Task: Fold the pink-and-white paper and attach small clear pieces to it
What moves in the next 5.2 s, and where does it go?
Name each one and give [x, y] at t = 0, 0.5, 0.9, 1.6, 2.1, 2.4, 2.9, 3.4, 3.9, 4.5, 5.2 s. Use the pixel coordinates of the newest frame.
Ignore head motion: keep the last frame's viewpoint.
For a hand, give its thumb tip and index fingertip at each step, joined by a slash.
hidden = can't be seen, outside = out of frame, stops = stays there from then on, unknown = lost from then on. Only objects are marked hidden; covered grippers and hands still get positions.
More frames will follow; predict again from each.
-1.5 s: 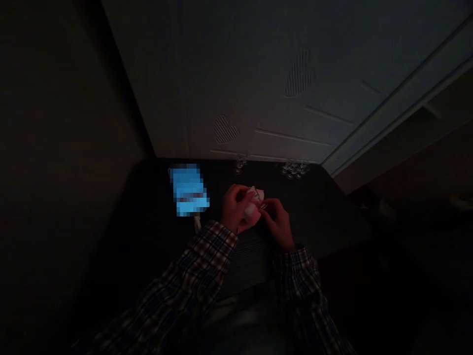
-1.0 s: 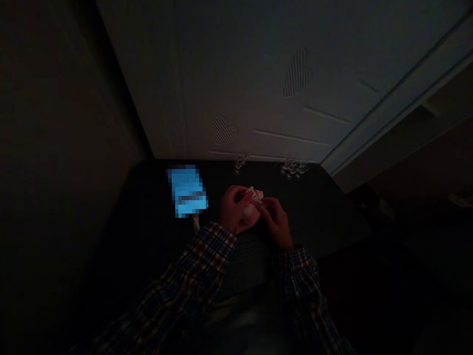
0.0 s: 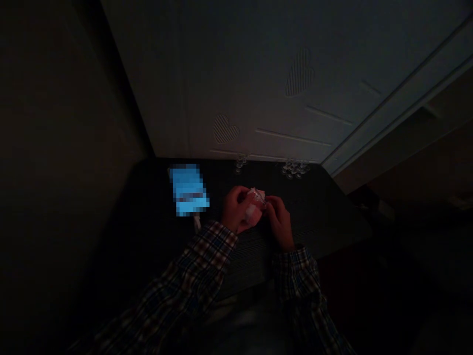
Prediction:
right hand: [269, 205]/[266, 200] [271, 205]/[266, 206] [267, 207]/[268, 197] [264, 209]/[267, 197] [270, 206]/[264, 210] [263, 210]/[268, 198] [268, 206]/[264, 208] [267, 208]/[271, 200] [267, 208]/[270, 197] [269, 207]/[267, 201] [271, 206]/[267, 202]

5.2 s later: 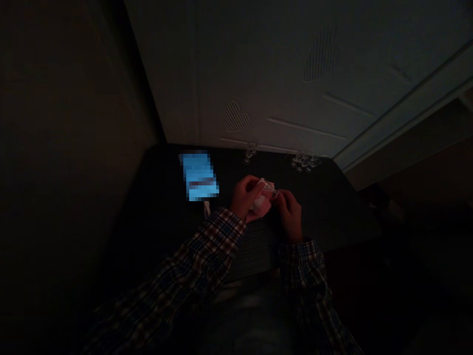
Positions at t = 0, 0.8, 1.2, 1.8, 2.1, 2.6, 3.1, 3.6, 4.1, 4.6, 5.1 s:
right hand: [280, 197]/[276, 193] [281, 197]/[274, 202] [273, 200]/[278, 188] [279, 198]/[273, 197] [275, 200]/[278, 189] [277, 199]/[275, 196] [277, 198]/[277, 191] [277, 198]/[276, 192] [279, 198]/[275, 204] [285, 196]/[277, 195] [280, 198]/[278, 192]

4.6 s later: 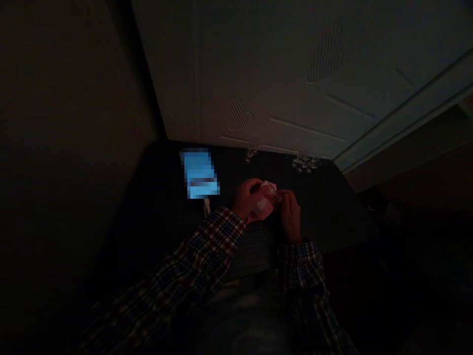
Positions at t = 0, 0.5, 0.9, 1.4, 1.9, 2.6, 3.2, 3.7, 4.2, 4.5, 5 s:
left hand: [268, 187]/[267, 189] [267, 187]/[266, 188] [268, 189]/[268, 189] [265, 186]/[265, 187] [267, 187]/[266, 189] [266, 186]/[265, 187] [265, 186]/[265, 186] [265, 186]/[264, 187] [260, 181]/[263, 181] [267, 186]/[269, 181] [276, 193]/[275, 187]
right hand: [286, 196]/[277, 195] [280, 198]/[278, 193] [286, 197]/[276, 202] [278, 198]/[279, 191] [283, 197]/[276, 206] [275, 200]/[278, 192] [277, 199]/[280, 191] [280, 198]/[278, 195] [276, 199]/[275, 195] [276, 201]/[275, 196] [271, 203]/[272, 199]

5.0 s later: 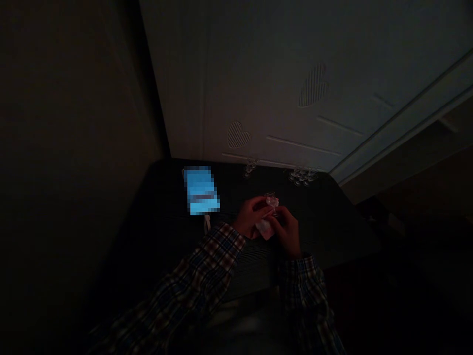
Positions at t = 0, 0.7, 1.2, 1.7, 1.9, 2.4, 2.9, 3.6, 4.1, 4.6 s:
left hand: [275, 208]/[274, 201] [275, 208]/[272, 206] [274, 209]/[274, 205] [273, 212]/[275, 209] [272, 215]/[274, 213] [271, 215]/[277, 213] [272, 210]/[273, 205] [274, 207]/[273, 199] [257, 192]/[261, 192] [264, 198]/[266, 195]
right hand: [270, 217]/[271, 214] [271, 216]/[274, 207] [275, 214]/[272, 211] [277, 213]/[280, 203] [276, 215]/[279, 206] [277, 215]/[281, 209] [277, 214]/[281, 204] [273, 216]/[276, 206] [277, 214]/[280, 208] [280, 214]/[281, 206]

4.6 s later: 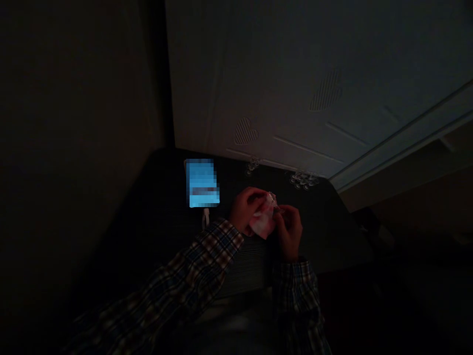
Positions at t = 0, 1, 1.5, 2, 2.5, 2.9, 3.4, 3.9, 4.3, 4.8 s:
left hand: [265, 199]/[267, 195] [268, 200]/[268, 199] [265, 200]/[264, 201] [267, 201]/[269, 196] [267, 199]/[266, 198] [268, 199]/[268, 198] [270, 203]/[268, 202] stops

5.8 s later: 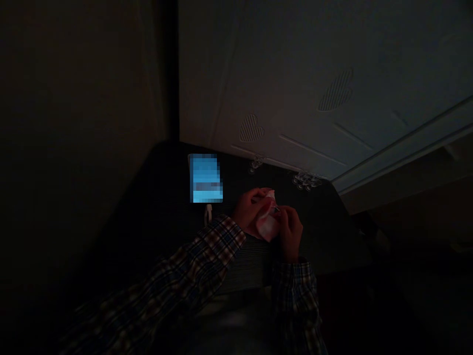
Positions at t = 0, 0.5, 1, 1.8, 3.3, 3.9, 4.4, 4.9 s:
left hand: [270, 199]/[269, 200] [270, 199]/[271, 195] [274, 203]/[271, 190] [275, 208]/[275, 202] [258, 188]/[274, 201] [272, 201]/[271, 201] stops
right hand: [284, 213]/[279, 210] [281, 213]/[283, 205] [276, 215]/[279, 206] [272, 217]/[275, 208] [283, 214]/[285, 209] stops

